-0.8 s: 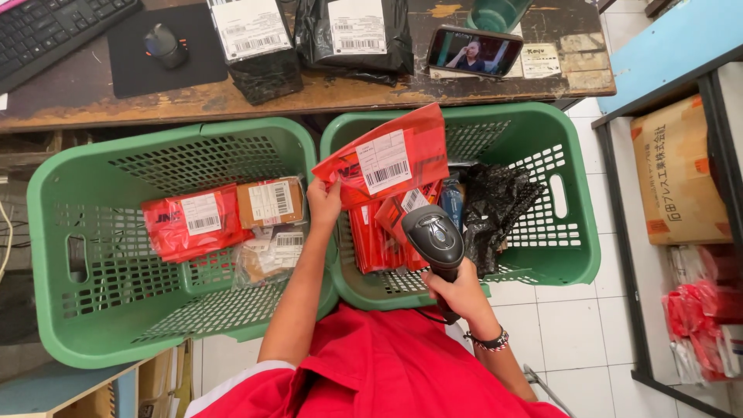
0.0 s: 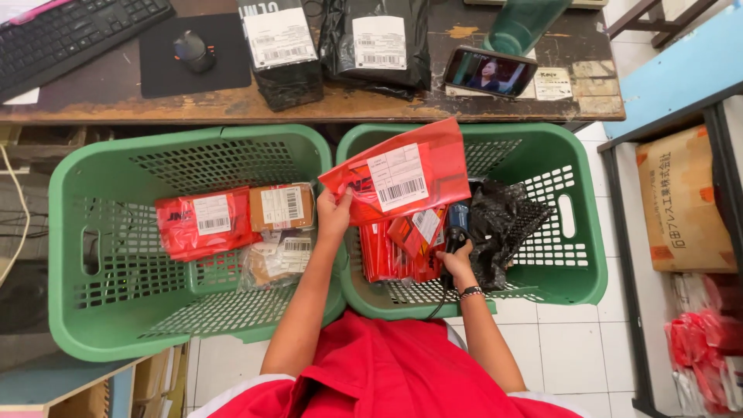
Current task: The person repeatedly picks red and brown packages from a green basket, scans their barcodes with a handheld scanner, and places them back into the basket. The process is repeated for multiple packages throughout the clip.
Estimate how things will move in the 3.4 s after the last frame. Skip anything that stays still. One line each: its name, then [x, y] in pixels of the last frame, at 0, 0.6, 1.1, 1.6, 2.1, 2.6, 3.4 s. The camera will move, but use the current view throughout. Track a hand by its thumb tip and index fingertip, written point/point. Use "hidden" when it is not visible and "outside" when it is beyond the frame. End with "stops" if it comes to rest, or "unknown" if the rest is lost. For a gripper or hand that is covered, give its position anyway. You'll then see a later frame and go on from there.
red plastic mailer with white barcode label: [396, 174] [351, 175] [231, 202] [204, 218] [193, 210] [190, 202] [146, 186]
black handheld barcode scanner: [454, 240] [433, 253] stops
left hand: [349, 188]/[349, 178] [303, 188]/[304, 176] [179, 213]/[174, 202] [160, 242]/[159, 230] [149, 234]/[150, 220] [165, 216]/[146, 199] [129, 154]/[127, 139]
right hand: [439, 250]/[468, 237] [417, 185]/[413, 170] [285, 206]/[284, 198] [250, 216]/[249, 214] [237, 211]/[237, 207] [240, 202]/[243, 193] [192, 159]/[196, 150]

